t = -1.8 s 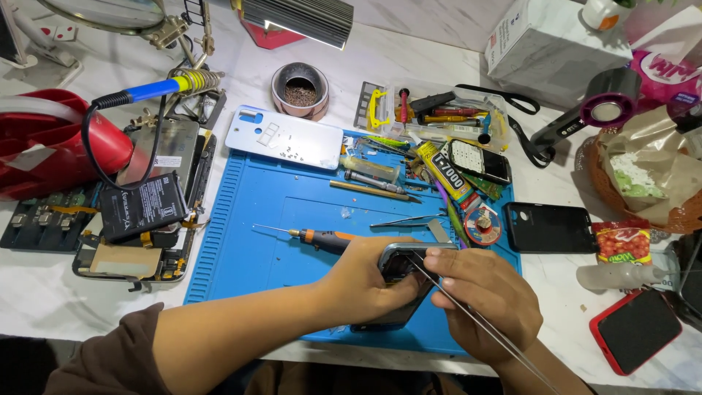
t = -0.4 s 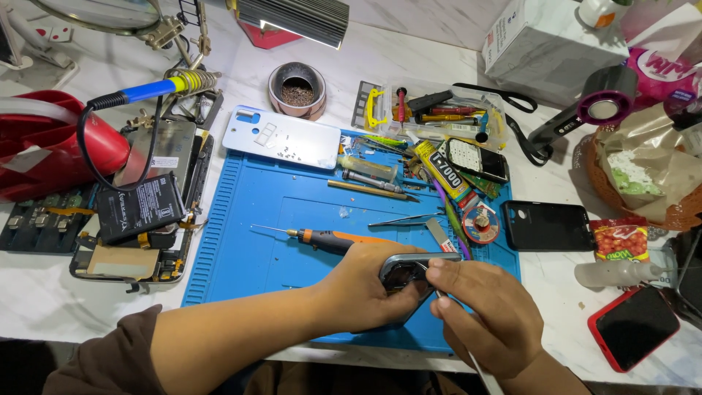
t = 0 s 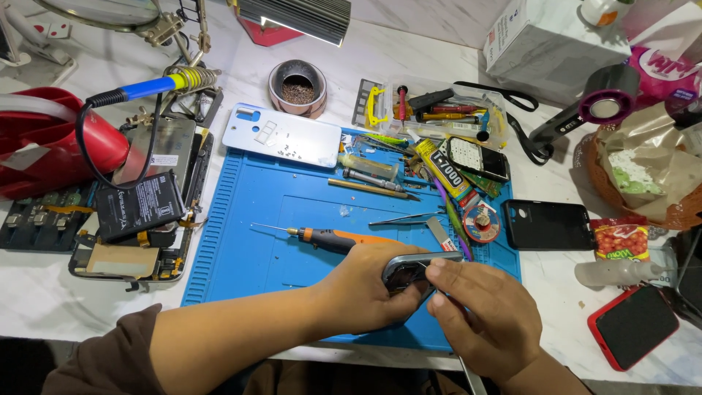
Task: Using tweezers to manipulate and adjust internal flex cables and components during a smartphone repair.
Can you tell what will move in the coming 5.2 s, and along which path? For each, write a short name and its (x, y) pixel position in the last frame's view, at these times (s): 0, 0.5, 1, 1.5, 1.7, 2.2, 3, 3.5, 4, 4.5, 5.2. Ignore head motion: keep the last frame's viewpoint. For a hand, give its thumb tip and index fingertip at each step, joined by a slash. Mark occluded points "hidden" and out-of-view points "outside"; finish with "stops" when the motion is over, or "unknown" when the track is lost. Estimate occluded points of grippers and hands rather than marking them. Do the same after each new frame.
opened blue smartphone: (408, 279) (410, 281) (409, 280) (408, 281) (407, 281) (408, 281) (412, 283) (418, 280) (412, 281) (408, 282) (402, 299)
curved-tip metal tweezers: (461, 353) (514, 348) (485, 332) (484, 335) (481, 335) (465, 337) (464, 346) (536, 348) (540, 294) (538, 287) (515, 330)
right hand: (439, 297)/(433, 271) (452, 301)/(453, 296) (442, 310)/(456, 297) (442, 318)/(452, 304) (441, 321)/(449, 303) (432, 318)/(442, 306) (438, 319)/(447, 318) (476, 328)/(489, 304) (472, 304)/(482, 286) (468, 288)/(478, 276) (435, 293)/(459, 286)

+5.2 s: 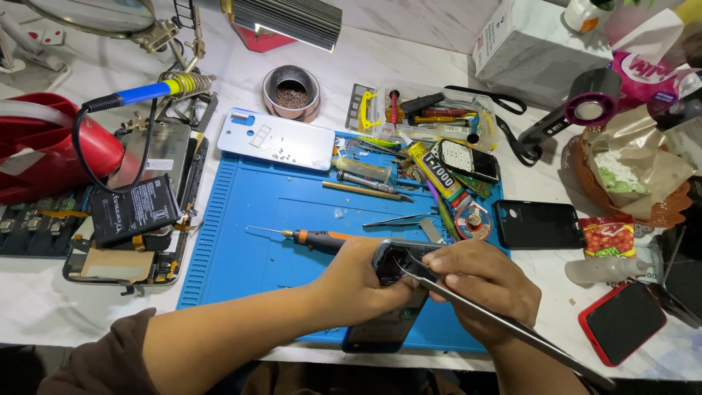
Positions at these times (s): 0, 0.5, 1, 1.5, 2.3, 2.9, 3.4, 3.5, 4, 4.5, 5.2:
opened blue smartphone: (395, 296) (392, 308) (389, 310) (396, 308) (391, 305) (391, 307) (390, 302) (389, 302) (393, 310) (393, 310) (393, 301)
curved-tip metal tweezers: (502, 323) (467, 327) (456, 328) (549, 314) (504, 319) (507, 321) (507, 325) (508, 325) (447, 329) (468, 331) (464, 333)
left hand: (415, 277)/(413, 283) (424, 278)/(425, 280) (424, 276)/(406, 285) (420, 278)/(408, 283) (418, 280)/(420, 290) (418, 282)/(415, 290) (415, 282)/(414, 287) (416, 283)/(410, 292) (421, 294)/(406, 293) (413, 289)/(401, 294) (414, 289)/(403, 292)
right hand: (426, 289)/(448, 281) (417, 282)/(432, 275) (418, 281)/(431, 280) (497, 255)/(517, 266) (431, 293)/(446, 281) (440, 294)/(447, 283) (440, 295)/(446, 284) (441, 297)/(450, 287) (416, 293)/(433, 291) (424, 303)/(439, 295) (423, 301)/(436, 296)

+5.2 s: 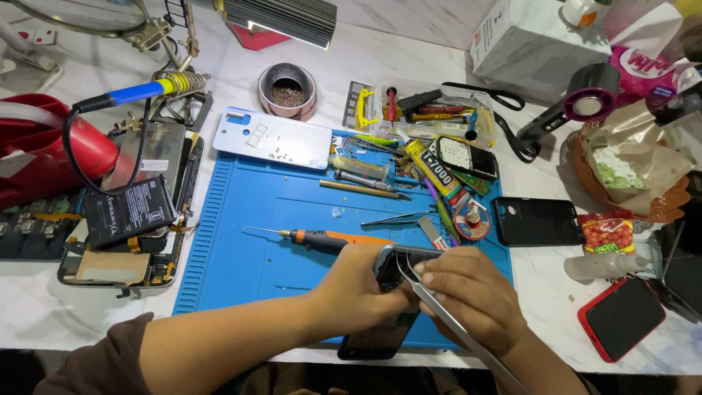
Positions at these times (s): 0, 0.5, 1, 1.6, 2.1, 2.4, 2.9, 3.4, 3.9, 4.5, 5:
opened blue smartphone: (392, 302) (391, 300) (398, 263) (390, 254) stops
curved-tip metal tweezers: (463, 334) (435, 336) (482, 320) (448, 318) (456, 319) (458, 320) (461, 325) (474, 324) (460, 321) (435, 328) (438, 329)
left hand: (412, 289)/(401, 292) (419, 284)/(409, 288) (409, 261)/(420, 241) (403, 255)/(412, 220) stops
right hand: (421, 302)/(434, 297) (411, 301)/(422, 303) (442, 291)/(456, 281) (415, 293)/(430, 296) (421, 290)/(434, 293) (420, 292)/(433, 295) (421, 292)/(435, 295) (431, 289)/(446, 291) (421, 288)/(431, 288) (419, 292)/(412, 275) (418, 289)/(411, 272)

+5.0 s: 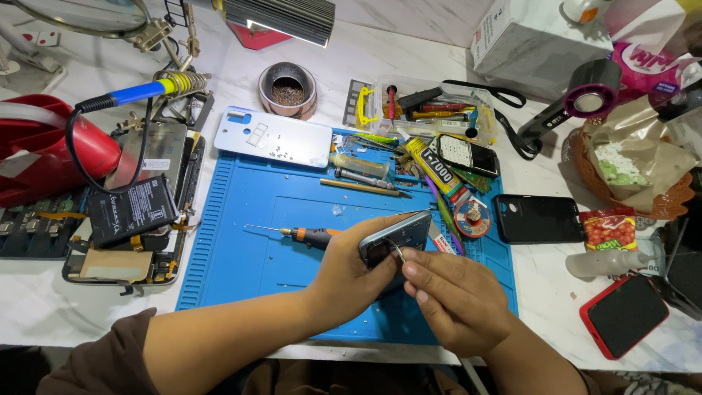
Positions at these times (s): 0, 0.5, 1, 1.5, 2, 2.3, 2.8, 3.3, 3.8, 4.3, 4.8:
opened blue smartphone: (394, 252) (396, 285) (398, 284) (399, 279) (403, 282) (404, 281) (402, 279) (399, 277) (393, 271) (392, 272) (389, 284)
curved-tip metal tweezers: (439, 324) (462, 325) (496, 305) (537, 218) (512, 205) (519, 202) (535, 218) (540, 231) (530, 236) (528, 239) (522, 274)
left hand: (404, 250)/(414, 220) (413, 260)/(419, 251) (416, 261)/(427, 239) (414, 267)/(423, 238) (419, 274)/(434, 233) (418, 273)/(430, 238) (418, 266)/(432, 243) (413, 259)/(412, 240) (406, 236)/(408, 232) stops
right hand: (419, 284)/(411, 267) (434, 272)/(433, 252) (446, 259)/(462, 261) (511, 217)/(505, 213) (500, 208)/(484, 207) (511, 206)/(498, 203) (520, 228)/(506, 214) (521, 235)/(516, 220) (481, 233)/(494, 226) (470, 240)/(485, 229) (453, 256)/(461, 243)

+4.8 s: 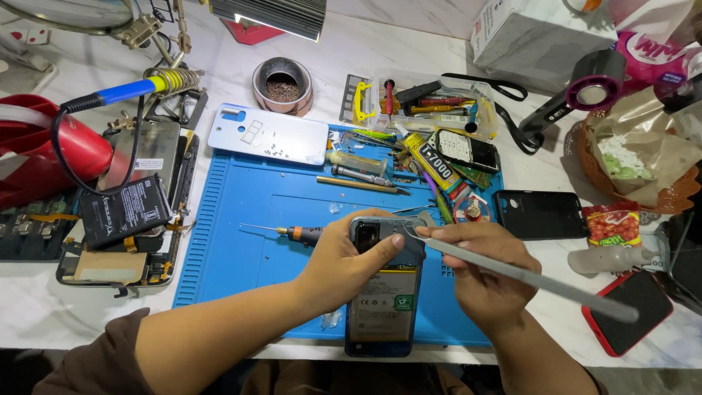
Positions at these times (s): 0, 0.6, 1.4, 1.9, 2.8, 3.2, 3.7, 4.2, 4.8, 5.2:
curved-tip metal tweezers: (521, 276) (439, 323) (486, 325) (520, 314) (471, 332) (480, 332) (473, 336) (483, 333) (466, 336) (542, 284)
left hand: (402, 237)/(405, 234) (399, 235)/(402, 230) (403, 241)/(406, 229) (404, 251)/(409, 243) (405, 251)/(409, 239) (405, 252)/(410, 247) (405, 258)/(410, 247) (405, 254)/(411, 248) (407, 255)/(410, 246) (404, 247)/(407, 239)
right hand: (450, 257)/(458, 244) (418, 266)/(424, 256) (431, 287)/(446, 281) (452, 287)/(463, 277) (426, 298)/(444, 293) (433, 304)/(448, 294) (430, 307)/(448, 301) (431, 299)/(450, 292) (430, 309)/(446, 302) (478, 268)/(489, 255)

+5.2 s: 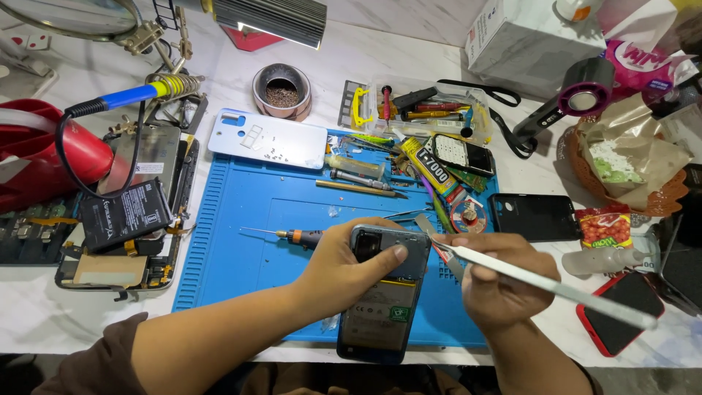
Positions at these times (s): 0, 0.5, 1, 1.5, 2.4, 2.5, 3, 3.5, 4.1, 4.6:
curved-tip metal tweezers: (540, 282) (531, 231) (527, 224) (511, 218) (531, 226) (536, 243) (531, 308) (524, 317) (537, 280) (533, 252)
left hand: (405, 247)/(407, 240) (406, 238)/(405, 228) (403, 242)/(404, 230) (406, 244)/(404, 238) (404, 234)/(406, 227) (403, 232)/(403, 222) (390, 222)/(391, 226) (396, 233)/(400, 235) (410, 240)/(409, 235) (407, 257)/(408, 246)
right hand: (477, 267)/(488, 254) (486, 238)/(502, 223) (487, 234)/(495, 219) (471, 228)/(484, 219) (493, 237)/(502, 228) (487, 253)/(499, 244) (458, 286)/(481, 281) (459, 283)/(476, 275) (463, 268)/(487, 256) (476, 261)/(487, 243)

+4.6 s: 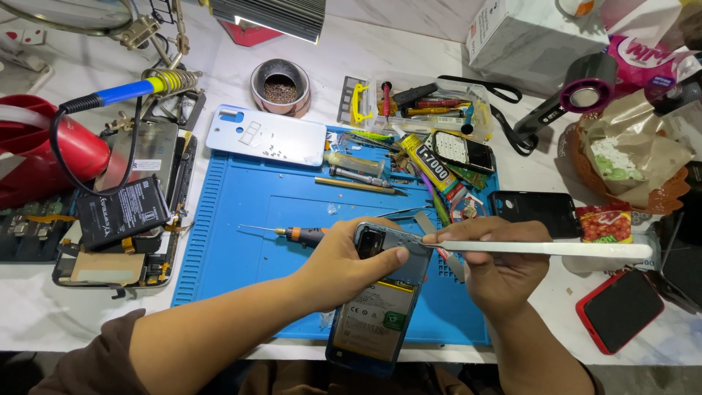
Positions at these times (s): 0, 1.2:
curved-tip metal tweezers: (535, 248) (505, 243)
left hand: (407, 253)/(408, 242) (412, 266)/(415, 258)
right hand: (477, 257)/(489, 239) (457, 256)/(465, 239)

